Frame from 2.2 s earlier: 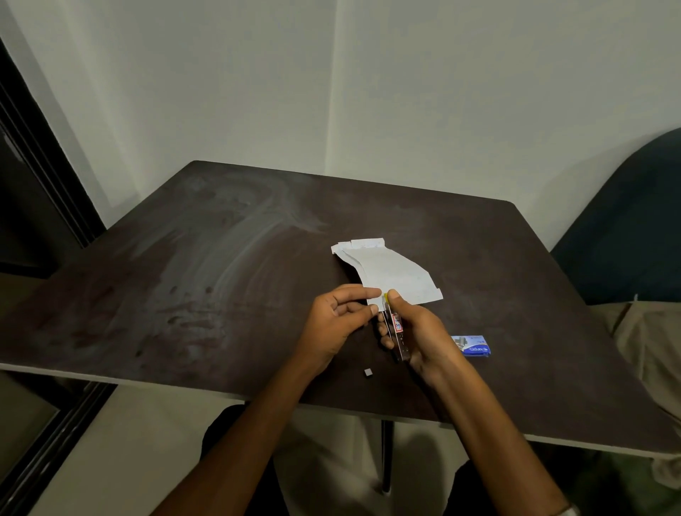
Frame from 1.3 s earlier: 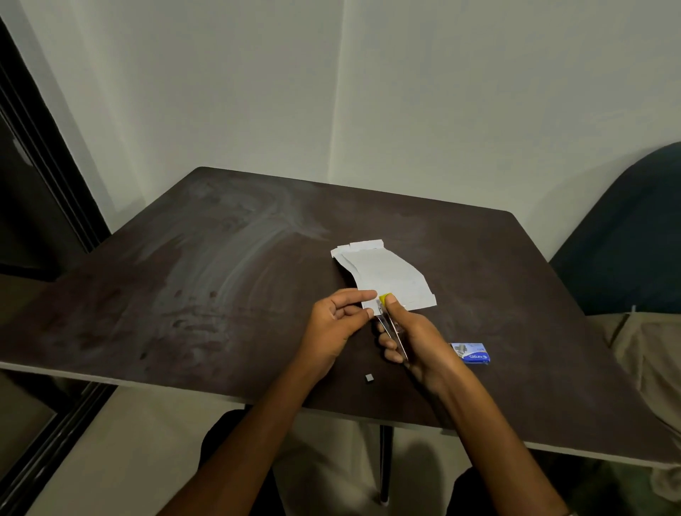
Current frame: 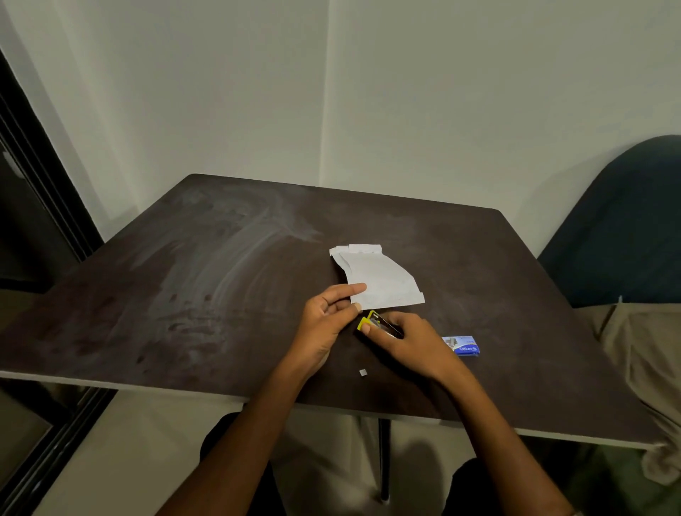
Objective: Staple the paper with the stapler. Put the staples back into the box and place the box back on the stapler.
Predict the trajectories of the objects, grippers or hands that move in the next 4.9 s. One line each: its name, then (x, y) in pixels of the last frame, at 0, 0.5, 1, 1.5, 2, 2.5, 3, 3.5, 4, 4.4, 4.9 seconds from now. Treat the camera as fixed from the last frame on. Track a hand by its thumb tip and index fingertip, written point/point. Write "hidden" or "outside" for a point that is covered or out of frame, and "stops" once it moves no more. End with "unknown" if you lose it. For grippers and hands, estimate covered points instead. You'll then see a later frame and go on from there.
white folded paper: (378, 277) (374, 279) (373, 278) (377, 274) (398, 268) (417, 262) (459, 265) (484, 269) stops
metal stapler with yellow tips: (381, 327) (373, 341) (371, 342) (389, 346) stops
small strip of staples: (363, 372) (363, 372) (363, 372) (363, 372) (363, 372) (363, 372) (363, 372) (363, 372) (363, 372) (363, 371) (440, 337)
left hand: (358, 306)/(363, 287) (362, 306)/(361, 289) (360, 304)/(360, 288) (365, 301)/(370, 285) (393, 301)/(397, 287) (416, 297)/(419, 285) (442, 295)/(453, 286) (457, 293)/(469, 275) (364, 306)/(375, 300) (361, 309)/(372, 303) (424, 345)/(416, 324)
right hand: (362, 324)/(370, 337) (355, 341)/(364, 323) (352, 344)/(361, 321) (386, 318)/(389, 316) (441, 299)/(436, 291) (437, 302)/(432, 291) (470, 305)/(466, 294) (494, 309)/(490, 295) (386, 354)/(376, 345) (365, 370)/(362, 361) (443, 340)/(443, 333)

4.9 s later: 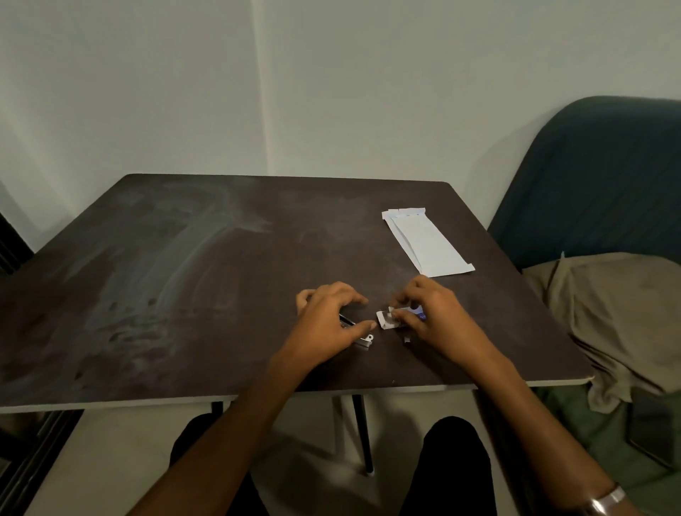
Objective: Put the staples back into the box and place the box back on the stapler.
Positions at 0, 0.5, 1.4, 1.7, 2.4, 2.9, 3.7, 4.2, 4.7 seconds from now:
blue staple box: (408, 316) (402, 316) (404, 318) (397, 318) (392, 319) (408, 318) stops
small strip of staples: (406, 339) (406, 339) (407, 340) (394, 315) (394, 318) hidden hidden hidden hidden
left hand: (375, 320)/(367, 301) (387, 319)/(382, 308) (385, 319)/(384, 306) (386, 320)/(383, 306) (386, 320)/(384, 307) (382, 323)/(382, 306) (381, 321)/(391, 315) (385, 318)/(392, 315) (389, 322)/(392, 313)
right hand: (393, 312)/(393, 306) (392, 318)/(391, 312) (407, 344)/(407, 338) (396, 317)/(395, 313) (398, 319)/(396, 317) (418, 324)/(419, 304) (417, 322)/(417, 312) (414, 325)/(414, 314) (409, 327)/(409, 314)

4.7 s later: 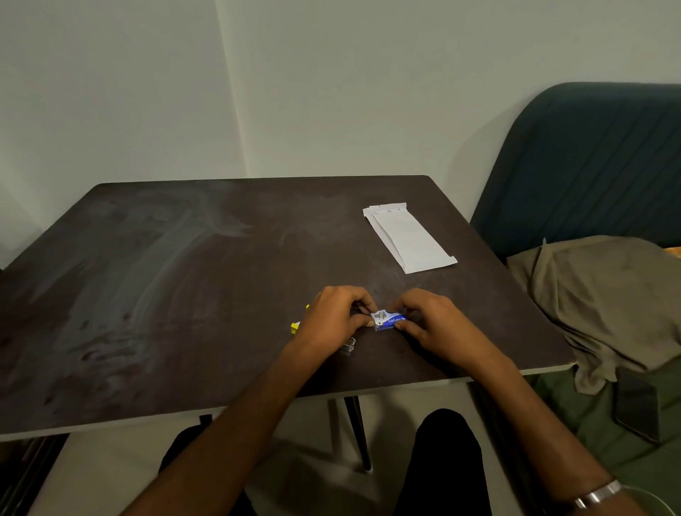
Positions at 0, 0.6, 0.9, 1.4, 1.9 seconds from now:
metal stapler with yellow tips: (346, 345) (321, 333) (315, 334) (286, 332) (281, 328)
blue staple box: (388, 319) (367, 319) (335, 320) (302, 326) (299, 326)
left hand: (372, 321)/(376, 312) (317, 351)/(323, 311) (306, 345)/(313, 311) (290, 345)/(290, 314) (298, 347)/(293, 312)
right hand: (393, 325)/(393, 312) (367, 324)/(372, 313) (337, 328)/(341, 316) (299, 335)/(305, 320) (295, 334)/(303, 321)

